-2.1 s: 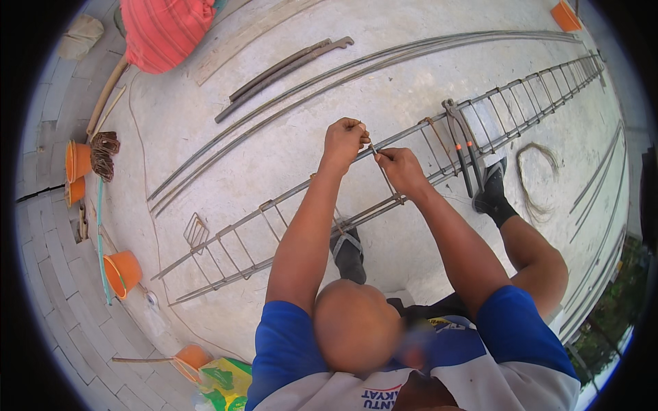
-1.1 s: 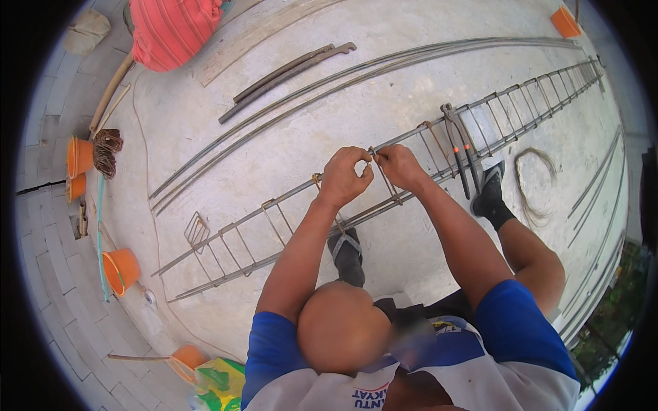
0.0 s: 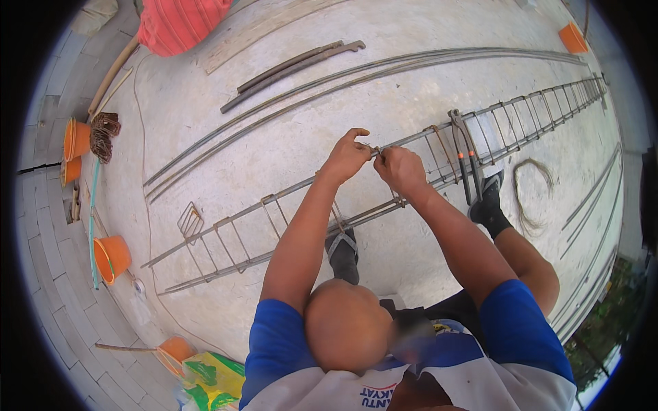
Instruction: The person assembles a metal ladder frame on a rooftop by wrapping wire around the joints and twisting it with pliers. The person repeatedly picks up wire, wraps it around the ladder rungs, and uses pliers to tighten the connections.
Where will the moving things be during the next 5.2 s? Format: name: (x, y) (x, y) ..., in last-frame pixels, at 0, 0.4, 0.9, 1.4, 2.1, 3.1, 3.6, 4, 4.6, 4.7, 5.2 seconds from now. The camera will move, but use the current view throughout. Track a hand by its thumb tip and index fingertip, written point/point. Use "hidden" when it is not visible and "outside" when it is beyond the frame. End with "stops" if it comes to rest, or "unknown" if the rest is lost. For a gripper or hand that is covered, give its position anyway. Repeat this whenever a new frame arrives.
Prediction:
black pliers with orange bands: (466, 154) (466, 154) (466, 154) (466, 154) (466, 154) (465, 148) (422, 122) (412, 118) (406, 109) (409, 105) (397, 103)
thin piece of tie wire: (374, 151) (374, 149) (382, 153) (410, 98) (416, 98) (392, 96) (394, 104) (385, 114) (382, 124) (386, 119) (407, 91)
left hand: (373, 151)/(368, 137) (373, 144)/(373, 144) (379, 148)/(379, 144) (365, 147)/(365, 131) (374, 144)/(372, 140) (381, 158)/(381, 144) (382, 156)/(381, 147) (382, 156)/(383, 148) (386, 156)/(383, 138) (396, 151)/(389, 127) (405, 124)/(396, 106)
right hand: (383, 157)/(385, 164) (380, 157)/(385, 161) (393, 158)/(396, 160) (374, 140)/(376, 138) (369, 137)/(366, 127) (472, 174)/(467, 164) (451, 117)/(424, 100) (432, 109)/(413, 97) (430, 111)/(428, 96) (429, 111)/(428, 95) (403, 91)/(389, 77)

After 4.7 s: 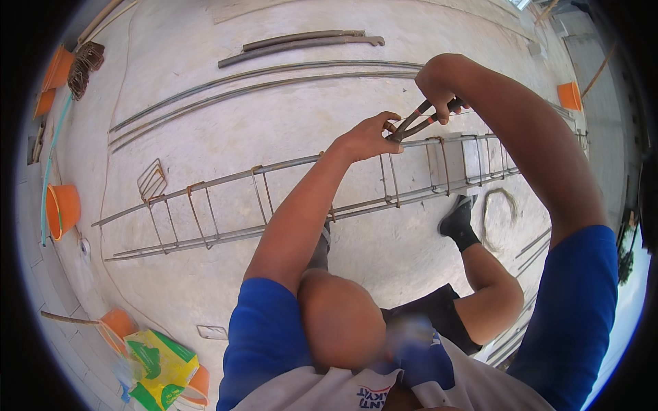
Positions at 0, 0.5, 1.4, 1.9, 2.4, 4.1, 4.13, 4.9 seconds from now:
black pliers with orange bands: (428, 112) (415, 106) (427, 115) (430, 118) (438, 117) (437, 177) stops
thin piece of tie wire: (401, 118) (431, 99) (485, 67) (483, 69) hidden (185, 296) (189, 306) outside
left hand: (403, 151)/(397, 127) (417, 129)/(410, 109) (442, 123)/(425, 119) (433, 117)/(422, 107) (442, 126)/(438, 120) (85, 266)/(112, 231) (80, 280)/(108, 236) outside
right hand: (450, 124)/(451, 109) (427, 98)/(418, 80) (444, 117)/(441, 107) (440, 108)/(443, 102) (455, 117)/(457, 117) (423, 190)/(441, 176) (422, 188)/(441, 176) (467, 403)/(469, 396)

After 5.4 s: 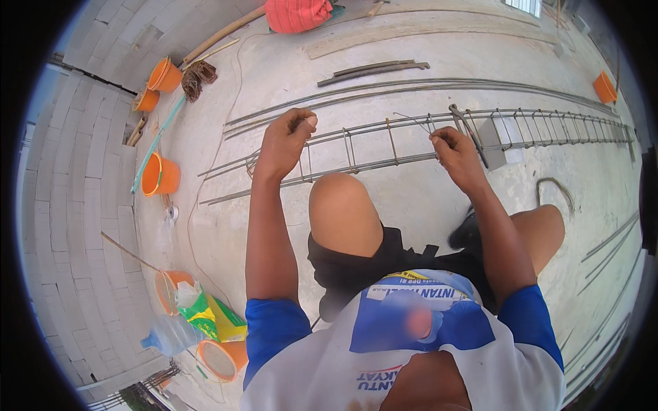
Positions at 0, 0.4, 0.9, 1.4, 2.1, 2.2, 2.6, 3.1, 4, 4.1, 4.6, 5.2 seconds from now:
thin piece of tie wire: (422, 126) (418, 153) (372, 141) (377, 114) (407, 165) (406, 165) (414, 151) (428, 184) (400, 189) (402, 189) (395, 166) (395, 168)
left hand: (318, 119)/(313, 121) (372, 280)/(375, 290) (353, 297)/(359, 304) (326, 272)/(328, 279) (315, 169)/(313, 171) (314, 169)/(312, 170) (300, 160)/(295, 155) (312, 113)/(316, 109) (396, 152)/(392, 149) (397, 153)/(394, 151) (397, 152)/(396, 150) (394, 167)/(394, 164)
right hand: (436, 139)/(432, 139) (431, 159)/(431, 161) (384, 141)/(385, 144) (386, 115)/(389, 121) (415, 170)/(415, 173) (413, 170)/(413, 172) (422, 162)/(419, 162) (429, 188)/(427, 186) (398, 170)/(395, 170) stops

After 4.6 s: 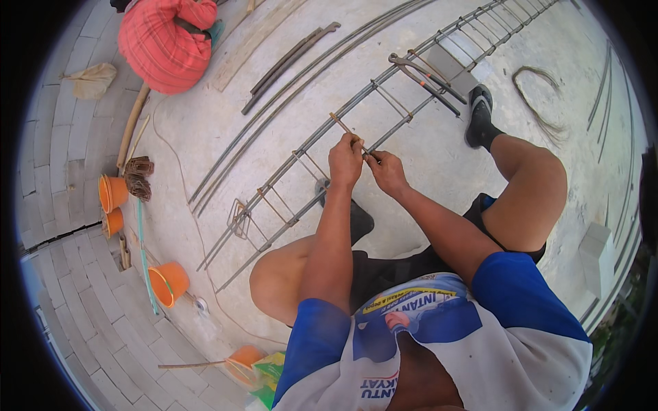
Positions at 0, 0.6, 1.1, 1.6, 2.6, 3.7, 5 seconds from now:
thin piece of tie wire: (367, 154) (369, 158) (368, 157) (368, 157) (370, 153) (374, 152) (391, 195)
left hand: (360, 141)/(358, 139) (367, 161)/(365, 158) (365, 162)/(358, 159) (363, 155)/(357, 145) (359, 152)/(363, 150) (373, 149)/(372, 149) (380, 163)/(385, 158)
right hand: (369, 156)/(371, 154) (372, 156)/(374, 158) (371, 155)/(374, 157) (370, 158)/(377, 160) (371, 156)/(377, 159) (378, 160)/(381, 161) (433, 111)/(435, 111)

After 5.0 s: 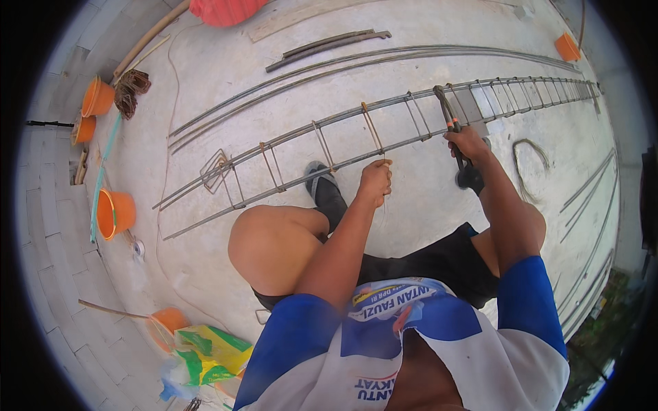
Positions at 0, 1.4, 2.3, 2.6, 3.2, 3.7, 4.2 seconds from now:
black pliers with orange bands: (452, 124) (416, 182) (420, 125) (426, 150) (433, 164) (424, 180) (415, 185)
left hand: (387, 165)/(391, 162) (395, 176)/(386, 148) (424, 135)/(420, 127) (425, 156)/(428, 146) (429, 162)/(433, 157) (417, 178)/(427, 161) (407, 151)/(413, 154)
right hand: (450, 139)/(450, 140) (416, 197)/(419, 200) (455, 118)/(447, 102) (459, 150)/(468, 149) (451, 169)/(451, 154) (431, 198)/(439, 203) (419, 197)/(416, 212)

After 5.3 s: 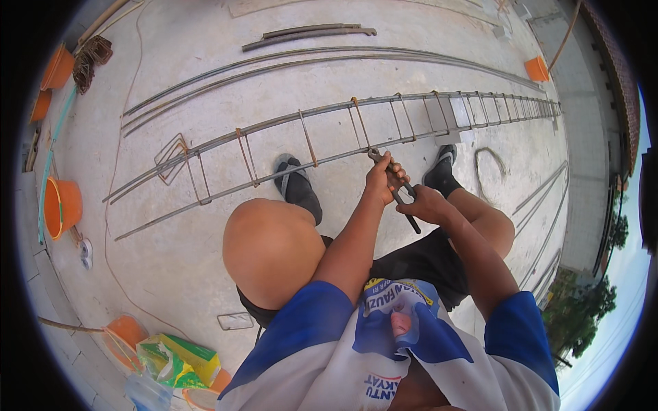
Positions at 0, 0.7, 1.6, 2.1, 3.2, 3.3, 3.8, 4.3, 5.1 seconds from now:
black pliers with orange bands: (400, 188) (393, 187) (382, 191) (388, 176) (423, 113) stops
thin piece of tie wire: hidden hidden hidden hidden (387, 145) (390, 137) (399, 103) (352, 111) (353, 102)
left hand: (386, 150)/(390, 161) (384, 148)/(384, 157) (364, 156)/(374, 162) (381, 155)/(383, 156) (387, 108)/(386, 115) (389, 97)/(388, 112) (389, 66)/(367, 66) (339, 93)/(329, 98) (352, 91)/(350, 97)
right hand: (406, 208)/(413, 201) (392, 198)/(391, 210) (403, 222)/(387, 195) (395, 213)/(400, 175) (394, 154)/(388, 150) (398, 150)/(391, 145) (414, 136)/(407, 132) (366, 123)/(366, 127) (366, 108)/(366, 110)

